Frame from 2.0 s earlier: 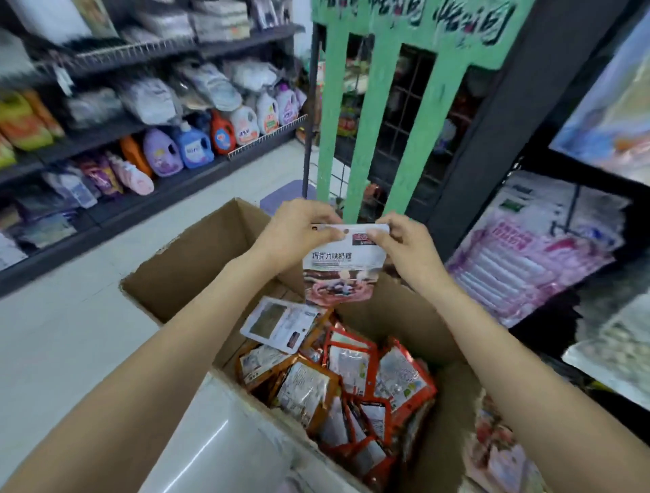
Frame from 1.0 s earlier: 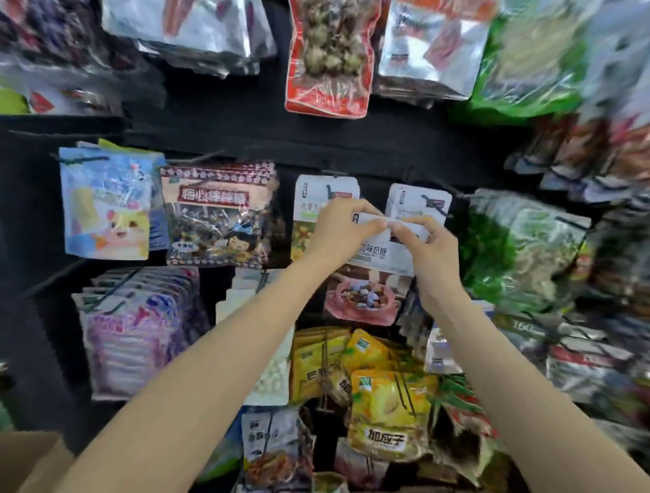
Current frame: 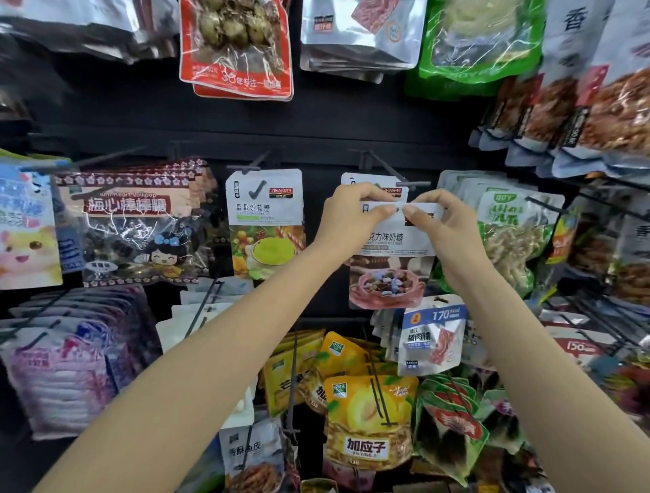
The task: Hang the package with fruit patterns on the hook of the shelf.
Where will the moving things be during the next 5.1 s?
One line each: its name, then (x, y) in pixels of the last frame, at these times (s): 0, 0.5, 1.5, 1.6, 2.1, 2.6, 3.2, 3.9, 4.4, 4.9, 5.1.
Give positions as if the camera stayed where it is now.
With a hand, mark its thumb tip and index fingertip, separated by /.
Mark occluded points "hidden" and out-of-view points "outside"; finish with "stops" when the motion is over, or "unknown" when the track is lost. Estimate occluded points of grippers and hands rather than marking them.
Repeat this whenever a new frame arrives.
white and pink chocolate candy pouch: (391, 256) (382, 240) (374, 205) stops
white and pink chocolate candy pouch: outside outside outside outside outside outside outside outside outside (261, 324) (371, 293)
left hand: (392, 201)/(393, 196) (372, 192)/(375, 189) (270, 245)/(274, 241) (215, 271)/(218, 271) outside outside outside outside outside (246, 241)/(249, 240) (345, 220)/(348, 214)
right hand: (404, 202)/(411, 205) (392, 195)/(397, 194) (298, 240)/(293, 246) (237, 259)/(233, 264) outside outside outside outside outside (284, 252)/(291, 261) (388, 231)/(392, 239)

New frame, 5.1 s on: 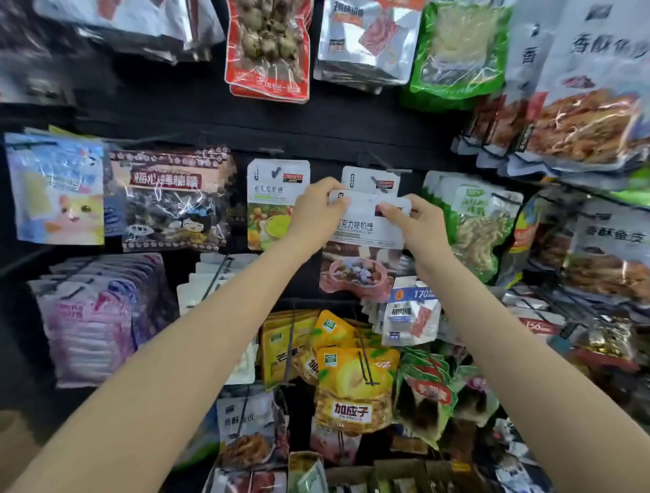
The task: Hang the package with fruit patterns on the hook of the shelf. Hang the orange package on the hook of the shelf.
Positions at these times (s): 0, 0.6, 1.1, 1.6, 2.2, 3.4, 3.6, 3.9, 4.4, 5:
white and pink chocolate candy pouch: (364, 246) (387, 230) (379, 227) (367, 207) (372, 207) hidden hidden hidden hidden hidden
left hand: (347, 195)/(349, 192) (363, 188)/(366, 192) (358, 182)/(359, 185) (357, 172)/(355, 169) (242, 244)/(238, 238) outside outside outside outside outside
right hand: (378, 204)/(381, 210) (396, 193)/(401, 200) (390, 189)/(394, 192) (381, 187)/(384, 174) (266, 253)/(257, 252) outside outside outside outside outside

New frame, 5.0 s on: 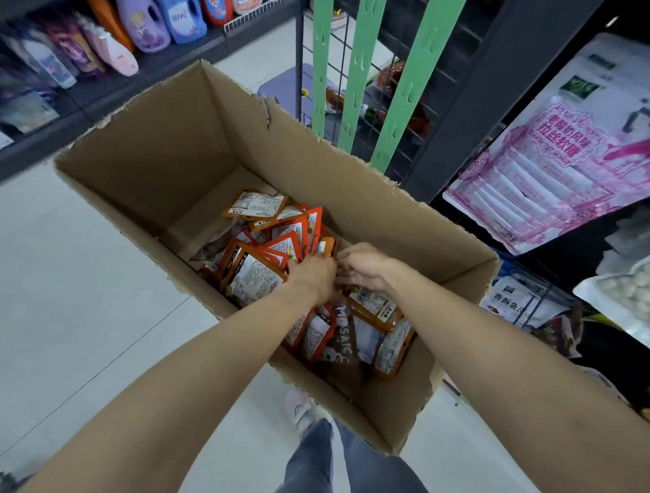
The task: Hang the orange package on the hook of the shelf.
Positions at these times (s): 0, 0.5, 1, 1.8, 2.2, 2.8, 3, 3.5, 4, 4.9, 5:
blue and white candy stick bag: (367, 338) (367, 338) (367, 338) (367, 338) (367, 338) (349, 323) (349, 330) (354, 340) (322, 289) outside outside
brown Mosaic pebble candy packet: (342, 333) (337, 335) (350, 274) (351, 275) (312, 274) (326, 280) (327, 282) (322, 247) (330, 261) stops
left hand: (347, 297)/(333, 266) (333, 303)/(335, 290) (314, 281)/(295, 276) (317, 287)/(305, 242) (294, 259)/(284, 253) (316, 271)/(291, 253) (309, 271)/(291, 250) (323, 230)/(310, 225) (402, 192)/(393, 206) outside outside/(643, 2)
right hand: (341, 267)/(327, 263) (342, 315)/(337, 306) (361, 242)/(351, 245) (360, 289)/(396, 269) (317, 281)/(320, 285) (340, 304)/(377, 268) (347, 316)/(367, 294) (362, 243)/(384, 244) (431, 169)/(428, 172) outside outside

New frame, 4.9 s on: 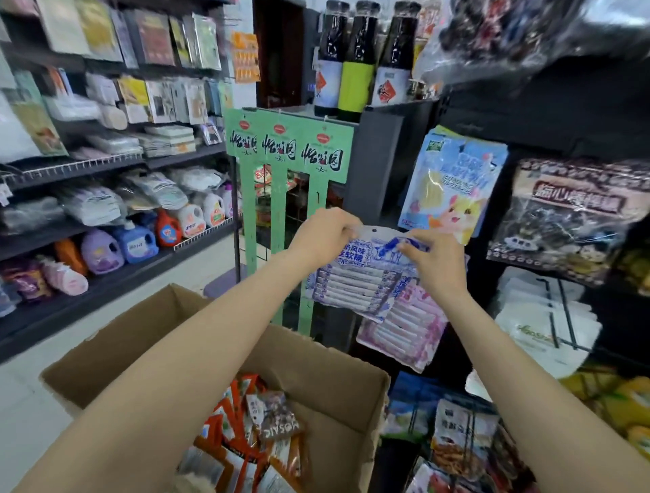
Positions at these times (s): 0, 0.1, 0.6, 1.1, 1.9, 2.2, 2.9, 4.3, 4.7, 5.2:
blue and white candy stick bag: (362, 274) (377, 280) (415, 328) (417, 315) (410, 318) (409, 317) (402, 314) stops
colorful fruit pattern candy packet: hidden hidden hidden hidden hidden hidden hidden (239, 368) (266, 338) (461, 277)
left hand: (348, 229)/(353, 237) (362, 243)/(373, 249) (397, 292)/(401, 304) (403, 279)/(404, 282) (408, 270)/(404, 266) (401, 269)/(403, 260) (305, 346)/(301, 344) (246, 374)/(245, 363) (246, 321)/(252, 322) (470, 243)/(471, 242)
right hand: (397, 242)/(392, 245) (410, 255)/(407, 261) (434, 295)/(430, 306) (435, 279)/(437, 293) (448, 291)/(443, 273) (449, 297)/(443, 272) (326, 348)/(319, 345) (240, 360)/(239, 365) (271, 310)/(287, 300) (480, 245)/(483, 248)

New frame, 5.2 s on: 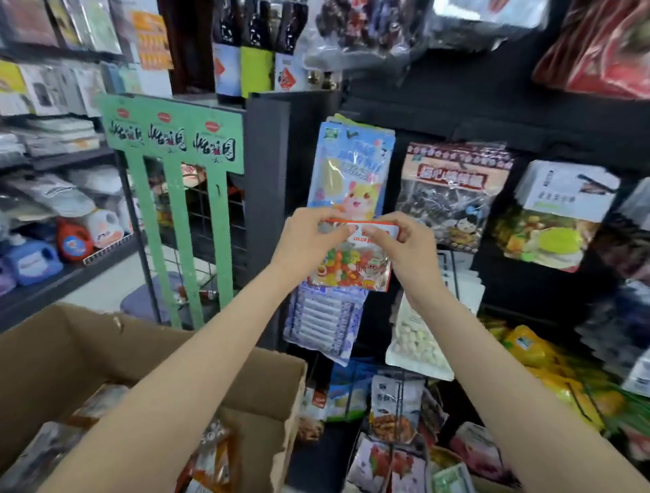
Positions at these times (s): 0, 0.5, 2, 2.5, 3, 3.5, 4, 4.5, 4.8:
colorful fruit pattern candy packet: (352, 256) (591, 229) (581, 199) stops
orange-edged pebble candy packet: hidden hidden hidden hidden hidden hidden (137, 374) (172, 326) (291, 294)
left hand: (355, 223)/(357, 221) (605, 185)/(596, 186) (552, 188)/(556, 169) (275, 303)/(271, 299) (117, 409)/(114, 404) (114, 418)/(126, 409) (120, 360)/(120, 363) (170, 298)/(166, 304) (288, 256)/(288, 263)
right hand: (364, 224)/(366, 226) (618, 190)/(630, 192) (552, 214)/(548, 212) (296, 306)/(292, 311) (160, 417)/(169, 391) (171, 435)/(178, 400) (147, 379)/(163, 360) (189, 299)/(188, 305) (302, 260)/(302, 268)

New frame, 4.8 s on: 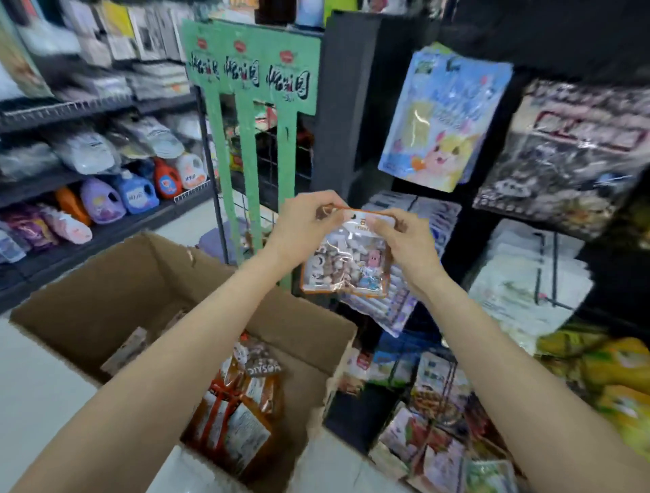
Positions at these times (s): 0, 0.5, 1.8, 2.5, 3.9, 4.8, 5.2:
orange-edged pebble candy packet: (348, 254) outside outside outside stops
brown Mosaic pebble candy packet: (259, 360) hidden hidden hidden (246, 344) (361, 208) outside
left hand: (350, 212)/(350, 219) outside outside outside (218, 359)/(217, 343) (363, 190)/(359, 186) outside
right hand: (366, 218)/(365, 228) outside outside outside (247, 344)/(242, 346) (383, 187)/(387, 201) outside

